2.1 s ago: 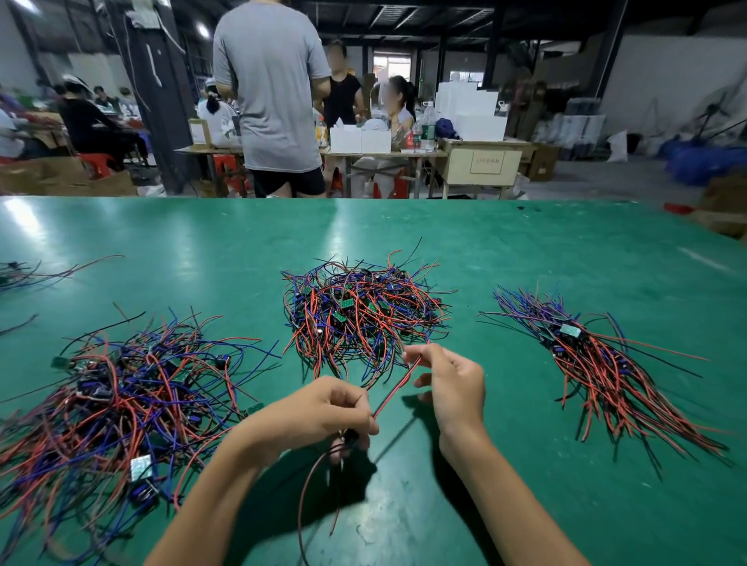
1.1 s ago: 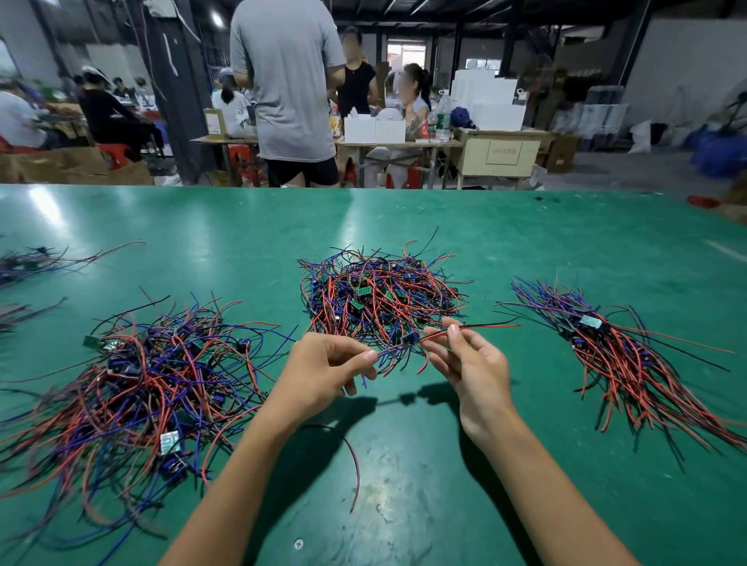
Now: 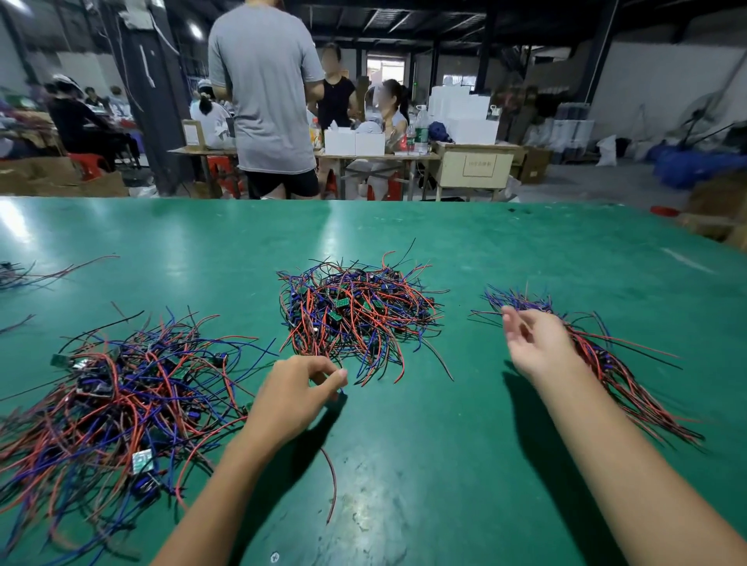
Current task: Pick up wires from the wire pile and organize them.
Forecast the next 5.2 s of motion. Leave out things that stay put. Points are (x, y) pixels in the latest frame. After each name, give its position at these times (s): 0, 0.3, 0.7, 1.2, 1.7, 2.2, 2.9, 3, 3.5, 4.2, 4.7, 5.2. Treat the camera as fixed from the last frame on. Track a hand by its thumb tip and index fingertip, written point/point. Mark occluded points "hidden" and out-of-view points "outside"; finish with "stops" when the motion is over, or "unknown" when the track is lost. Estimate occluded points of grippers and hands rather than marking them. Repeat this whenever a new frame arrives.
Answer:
small circuit board with red, black and blue wires: (518, 334) (555, 330) stops
small circuit board with red, black and blue wires: hidden hidden hidden (348, 337) (367, 339) (303, 314) hidden hidden hidden hidden hidden hidden
small circuit board with red, black and blue wires: hidden hidden hidden hidden hidden hidden hidden hidden hidden (326, 356) (374, 345) (356, 384)
left hand: (346, 367)/(343, 387) (349, 369)/(342, 388) (351, 366)/(346, 384) (355, 347)/(365, 359) (356, 353)/(367, 350) (302, 309)/(319, 324) (201, 330)/(200, 297) (224, 324)/(241, 305) (258, 357)/(235, 369) (340, 338)/(362, 346) (351, 368)/(371, 378) (367, 358)/(380, 378)
right hand: (526, 309)/(512, 306) (400, 350)/(406, 350) (414, 342)/(412, 348) (325, 399)/(328, 397) (379, 337)/(359, 348) (385, 332)/(363, 347) (381, 361)/(387, 359) (382, 357)/(384, 363) (395, 352)/(395, 364) (317, 413)/(331, 421) (387, 333)/(372, 338) (355, 359)/(343, 360)

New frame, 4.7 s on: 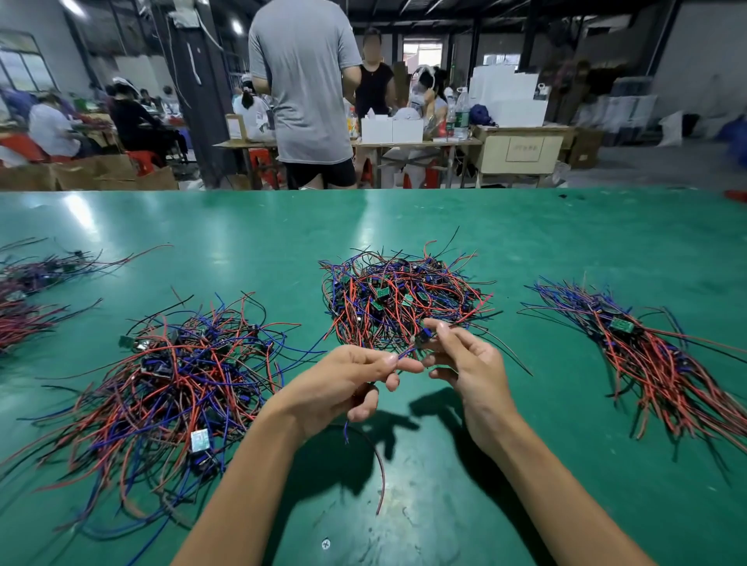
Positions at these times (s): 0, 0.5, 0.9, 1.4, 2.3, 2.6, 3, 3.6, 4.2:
small circuit board with red, black and blue wires: (424, 336) (404, 375) (394, 383) (398, 373) (392, 410) (395, 410) (395, 358) (410, 342) (424, 355)
left hand: (400, 359)/(420, 370) (418, 349)/(429, 370) (406, 368)/(415, 377) (406, 354)/(419, 363) (422, 399)/(421, 412) (424, 397)/(425, 413) (403, 343)/(418, 351) (406, 335)/(411, 332) (385, 325)/(391, 323)
right hand: (437, 324)/(420, 329) (403, 349)/(391, 350) (405, 351)/(400, 346) (411, 346)/(401, 343) (447, 342)/(430, 339) (462, 340)/(446, 334) (423, 338)/(423, 330) (426, 325)/(403, 342) (423, 336)/(410, 346)

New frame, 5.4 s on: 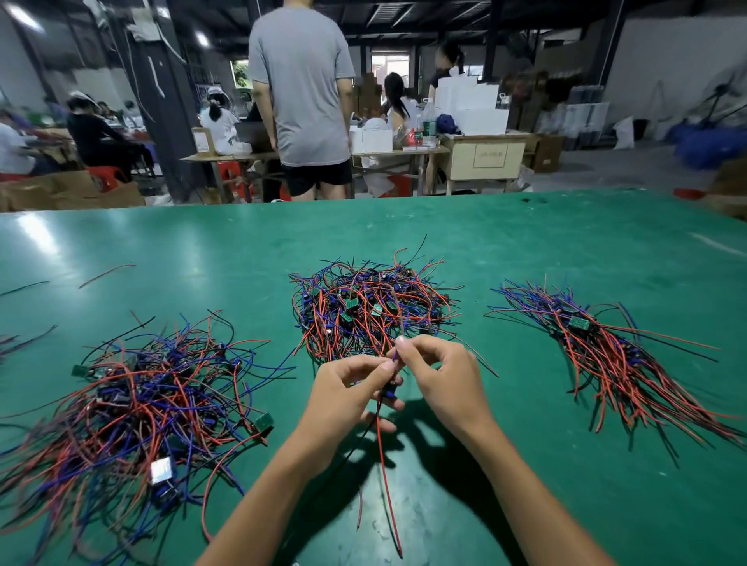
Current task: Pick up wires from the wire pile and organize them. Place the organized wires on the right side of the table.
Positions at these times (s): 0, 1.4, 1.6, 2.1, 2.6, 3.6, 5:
small circuit board with red, black and blue wires: (388, 391) (378, 397) (398, 385) (385, 360) (386, 347) hidden (527, 335)
left hand: (393, 364)/(401, 368) (396, 375)/(403, 386) (386, 380)/(391, 385) (358, 354)/(361, 372) (357, 357)/(359, 350) (349, 356)/(359, 359) (265, 302)/(281, 304)
right hand: (398, 338)/(391, 359) (453, 321)/(430, 322) (478, 324)/(456, 321) (442, 321)/(429, 314) (448, 322)/(438, 315) (525, 282)/(542, 267) (424, 354)/(424, 353)

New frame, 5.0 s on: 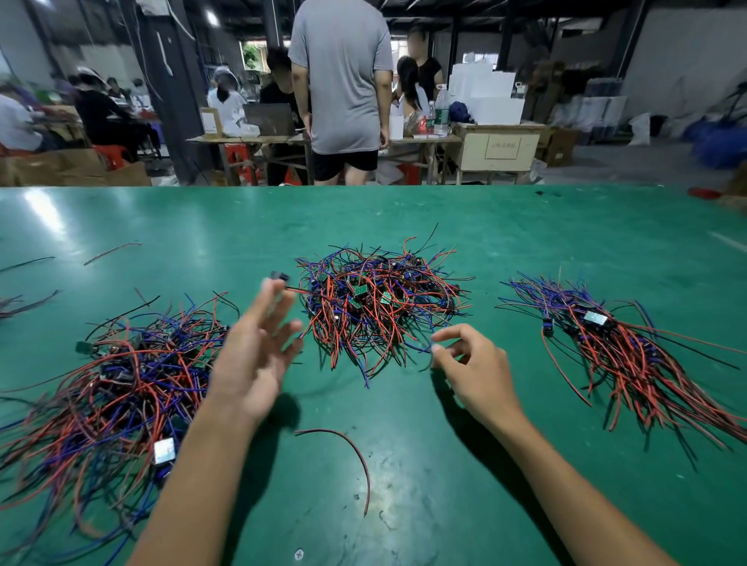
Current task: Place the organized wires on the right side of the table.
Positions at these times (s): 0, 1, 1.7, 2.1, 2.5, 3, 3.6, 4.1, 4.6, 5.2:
small circuit board with red, black and blue wires: hidden hidden (381, 347) (397, 342) (355, 307) (135, 319) (135, 319) hidden hidden hidden
small circuit board with red, black and blue wires: hidden hidden hidden hidden hidden hidden (402, 317) (396, 311) (350, 301) (198, 322)
left hand: (274, 283)/(291, 286) (162, 305)/(253, 247) (375, 353)/(380, 341) (385, 354)/(387, 333) (347, 319)/(347, 297) (210, 321)/(183, 329) (252, 336)/(178, 317) (402, 346)/(384, 290) (364, 310)/(373, 307) (219, 326)/(220, 321)
right hand: (435, 344)/(435, 343) (437, 331)/(436, 336) (367, 393)/(365, 396) (394, 353)/(385, 354) (405, 348)/(406, 338) (426, 356)/(429, 354) (449, 307)/(435, 314) (459, 298)/(433, 299) (447, 299)/(423, 306) (425, 352)/(427, 355)

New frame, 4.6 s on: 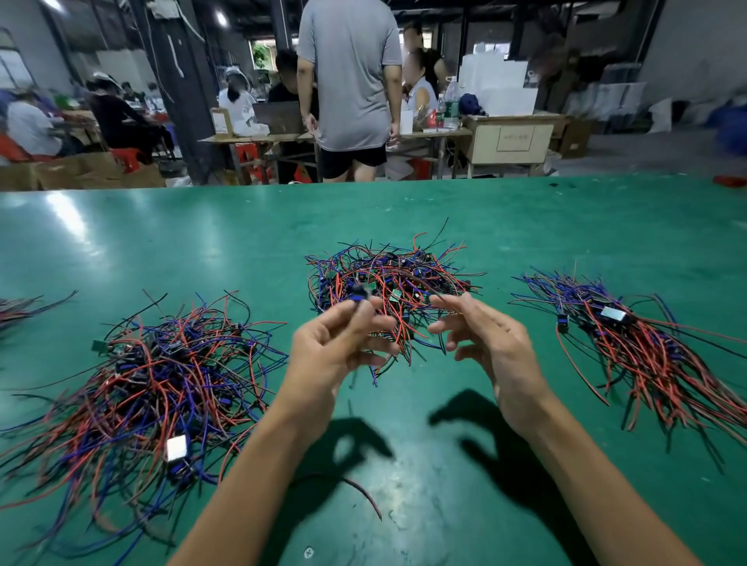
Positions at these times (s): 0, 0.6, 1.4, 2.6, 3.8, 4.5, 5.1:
small circuit board with red, black and blue wires: (357, 299) (208, 321) hidden hidden hidden hidden hidden
small circuit board with red, black and blue wires: hidden hidden hidden hidden (409, 322) (351, 309) (367, 320)
left hand: (371, 308)/(381, 305) (229, 324)/(230, 319) (282, 304)/(279, 294) (225, 321)/(213, 323) (418, 356)/(414, 336) (354, 313)/(359, 297) (367, 311)/(379, 310)
right hand: (456, 296)/(432, 303) (434, 349)/(437, 352) (434, 346)/(436, 348) (412, 344)/(427, 325) (446, 310)/(426, 316) (391, 373)/(397, 333) (406, 337)/(403, 343)

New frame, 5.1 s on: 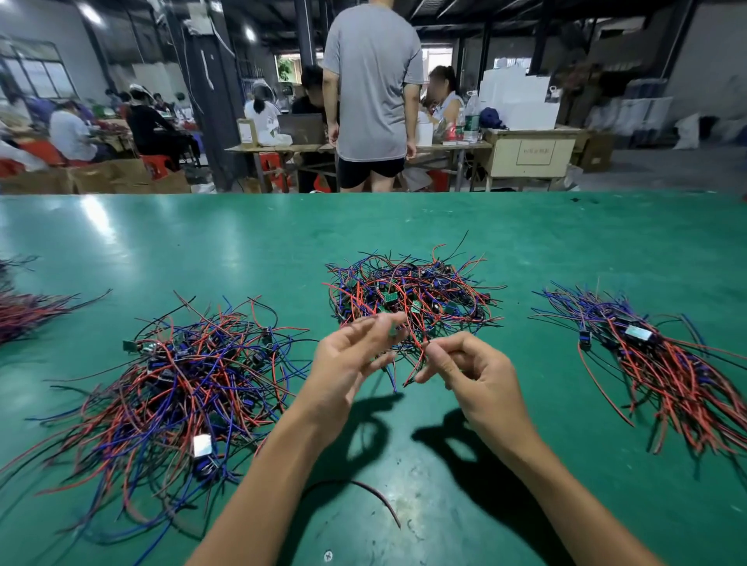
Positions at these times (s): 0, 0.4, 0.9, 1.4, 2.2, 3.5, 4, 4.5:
small circuit board with red, black and blue wires: (391, 328) (344, 294) hidden hidden hidden hidden hidden hidden
small circuit board with red, black and blue wires: hidden hidden hidden hidden hidden (383, 346) (412, 360) (429, 351)
left hand: (392, 319)/(402, 319) (351, 301)/(346, 293) (237, 330)/(227, 309) (404, 357)/(410, 346) (348, 296)/(375, 305) (389, 342)/(407, 353) (418, 372)/(414, 359) (413, 371)/(414, 359)
right hand: (429, 347)/(425, 353) (418, 349)/(407, 365) (441, 356)/(446, 355) (423, 348)/(431, 340) (441, 325)/(441, 324) (377, 403)/(365, 391) (426, 327)/(413, 351) (441, 324)/(427, 320)

